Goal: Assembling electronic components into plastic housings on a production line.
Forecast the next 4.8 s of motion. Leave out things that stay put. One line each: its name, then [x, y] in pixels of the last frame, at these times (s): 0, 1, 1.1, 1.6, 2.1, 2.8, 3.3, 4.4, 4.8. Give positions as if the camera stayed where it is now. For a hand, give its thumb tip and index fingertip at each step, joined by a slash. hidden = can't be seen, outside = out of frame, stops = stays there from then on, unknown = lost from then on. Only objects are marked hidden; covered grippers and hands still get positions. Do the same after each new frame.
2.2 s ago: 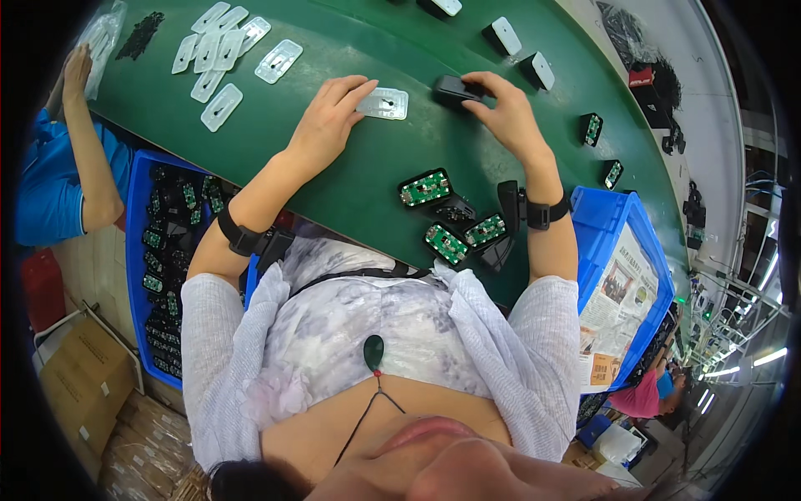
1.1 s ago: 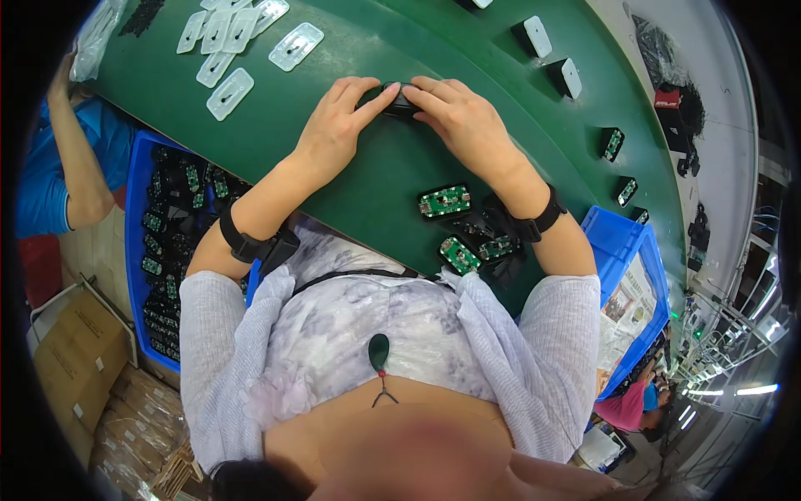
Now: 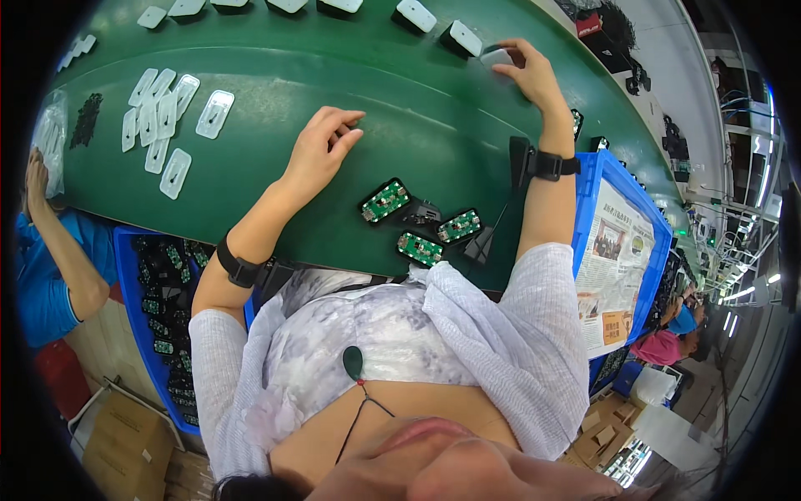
black plastic housing: [496, 61] [477, 64] stops
black plastic housing: [574, 123] [531, 46] [482, 31] [410, 98] [403, 103] [337, 110] [336, 118] [403, 69] [512, 82]
light gray cover plate: hidden hidden hidden [226, 102] [289, 120] [337, 126] hidden [414, 72] [515, 76]
light gray cover plate: [214, 113] [214, 113] [214, 113] [206, 119] [264, 135] [251, 131] stops
left hand: [356, 132]/[361, 115] [351, 159]/[356, 139] [341, 155]/[345, 135] [242, 146]/[236, 120] [256, 126]/[272, 90] [301, 116]/[311, 81] [311, 131]/[326, 96] [384, 96]/[390, 92] [371, 173]/[377, 150]
right hand: [492, 64]/[497, 41] [523, 39]/[539, 27] [491, 32]/[500, 10] [425, 93]/[410, 67] [424, 107]/[413, 82] [357, 111]/[352, 80] [351, 129]/[342, 101] [424, 66]/[426, 50] [508, 68]/[508, 59]

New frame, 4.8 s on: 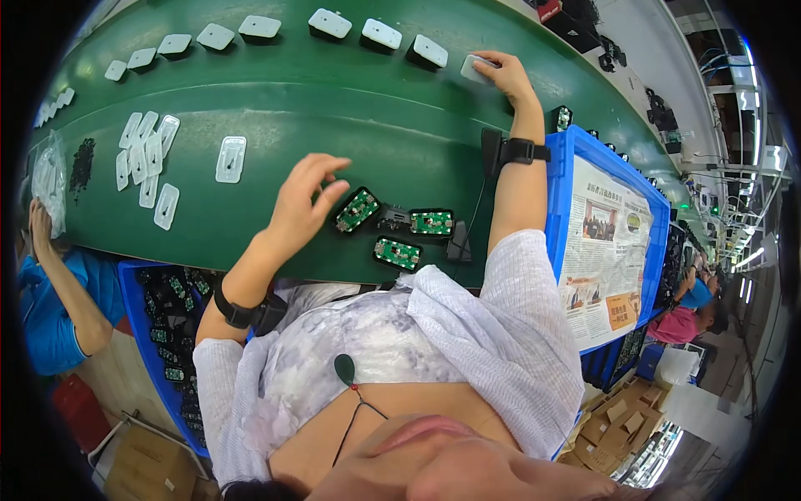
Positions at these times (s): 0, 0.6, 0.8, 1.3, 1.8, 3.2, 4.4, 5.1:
black plastic housing: [477, 75] [421, 80] stops
light gray cover plate: [478, 69] [429, 73] stops
light gray cover plate: [230, 159] [230, 156] [233, 157] [233, 157] [233, 157] [255, 181] [302, 213] [300, 216]
black plastic housing: [431, 223] [431, 223] [431, 223] [431, 223] [447, 204] [390, 226] [340, 191] [352, 189]
black plastic housing: [357, 209] [357, 209] [349, 216] [363, 91] [461, 93] [394, 149] stops
black plastic housing: [397, 253] [397, 253] [397, 253] [397, 253] [402, 210] [352, 173] stops
left hand: [340, 183]/[343, 161] [238, 181]/[238, 158] [228, 164]/[224, 139] [324, 211]/[327, 177] [421, 258]/[442, 246] [226, 188]/[255, 160] [303, 222]/[300, 200] [301, 222]/[297, 199]
right hand: [471, 62]/[470, 54] [415, 97]/[405, 61] [374, 229]/[340, 193] [362, 110]/[354, 70] [451, 95]/[464, 53] [398, 249]/[387, 220] [338, 206]/[329, 181] [353, 205]/[354, 179]

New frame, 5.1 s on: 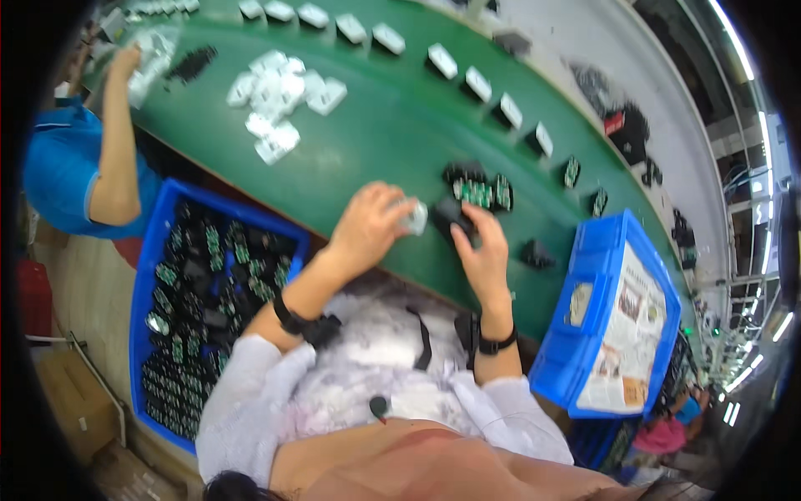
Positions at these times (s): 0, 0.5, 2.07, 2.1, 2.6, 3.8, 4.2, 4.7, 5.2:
light gray cover plate: [411, 217] [395, 224] [413, 222] [414, 222] [598, 163] hidden hidden [573, 162] [573, 162]
black plastic housing: [453, 218] [409, 214] [422, 211] [425, 206] hidden hidden hidden [564, 166] [564, 166]
black plastic housing: [571, 172] [571, 172] [571, 172] [571, 172] [571, 172] [549, 154] [553, 141] [449, 237] [465, 235]
light gray cover plate: [328, 96] [328, 96] [328, 96] [328, 96] [328, 96] [328, 96] [328, 96] [332, 113] [417, 213]
left hand: [401, 227]/[413, 202] [367, 214]/[394, 191] [394, 224]/[402, 199] [398, 226]/[404, 202] [404, 200]/[413, 181] [401, 201]/[412, 193] [387, 173]/[401, 160] [311, 116]/[347, 101] [404, 224]/[423, 198]
right hand: [456, 228]/[467, 205] [419, 228]/[421, 201] [423, 220]/[437, 192] [425, 224]/[441, 191] [597, 162]/[607, 153] [549, 142]/[562, 139] [540, 145]/[557, 125] [438, 244]/[461, 216] [464, 250]/[475, 228]

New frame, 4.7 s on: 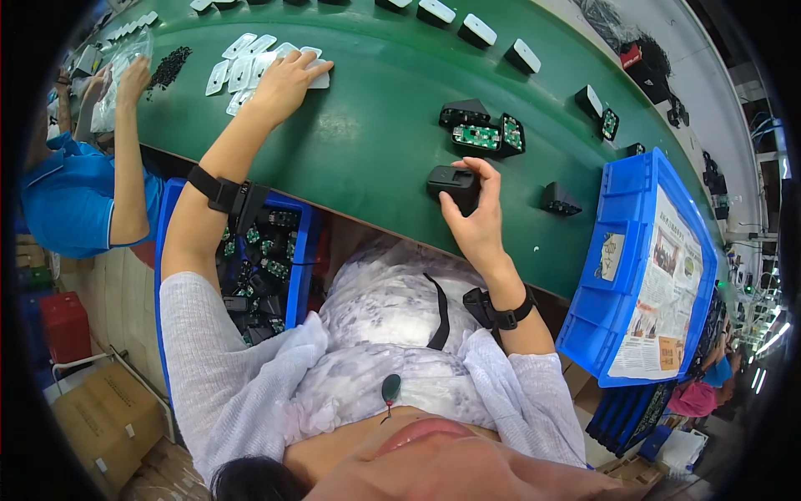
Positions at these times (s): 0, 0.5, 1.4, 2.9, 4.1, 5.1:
black plastic housing: [453, 185] [471, 181] [418, 168] [544, 90] hidden [523, 68]
light gray cover plate: [317, 74] [420, 163] hidden [548, 83] hidden [532, 62]
left hand: [295, 81]/[330, 59] [407, 177]/[424, 145] [388, 183]/[411, 150] [415, 141]/[417, 128] [408, 115]/[417, 101] [405, 141]/[413, 124]
right hand: [445, 194]/[467, 162] [475, 199]/[484, 174] [433, 181]/[426, 155] [543, 84]/[543, 71] [573, 480]/[552, 488] [583, 110]/[591, 91]

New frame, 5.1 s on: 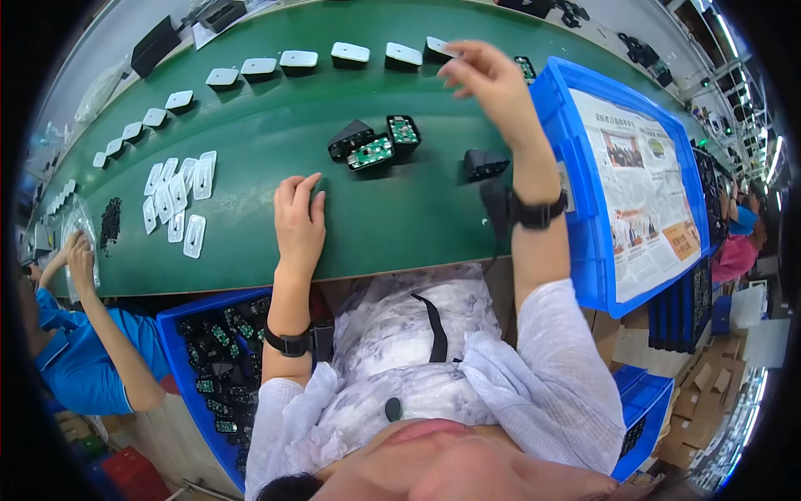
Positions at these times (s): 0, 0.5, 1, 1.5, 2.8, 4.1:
black plastic housing: [524, 69] [481, 57] [376, 155] [365, 222] [354, 217] [381, 157]
light gray cover plate: [205, 174] [205, 174] [203, 177] [260, 185] [352, 233] [385, 176]
left hand: [319, 192]/[317, 175] [320, 187]/[322, 179] [246, 168]/[231, 148] [261, 190]/[243, 164] [326, 230]/[341, 197] [382, 204]/[374, 183]
right hand: [452, 71]/[452, 47] [470, 64]/[492, 39] [380, 170]/[361, 122] [371, 233]/[358, 209] [376, 221]/[362, 195] [386, 178]/[402, 128]

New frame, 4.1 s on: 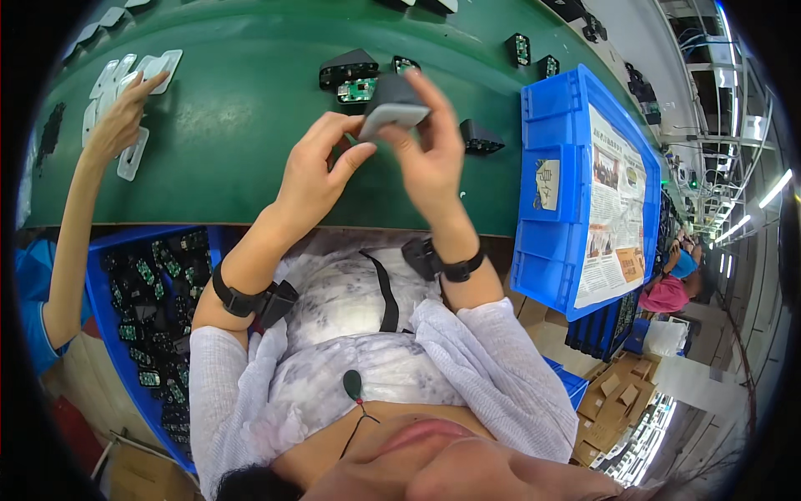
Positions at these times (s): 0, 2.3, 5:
black plastic housing: [348, 68] [334, 152] [487, 212]
black plastic housing: [396, 96] [461, 23] [461, 23]
light gray cover plate: [393, 119] [471, 17] [471, 17]
light gray cover plate: [131, 154] [247, 157] [483, 242]
left hand: [366, 148]/[363, 122] [232, 177]/[278, 146] [410, 193]/[417, 175]
right hand: [385, 122]/[419, 73] [343, 180]/[327, 129] [477, 241]/[513, 185]

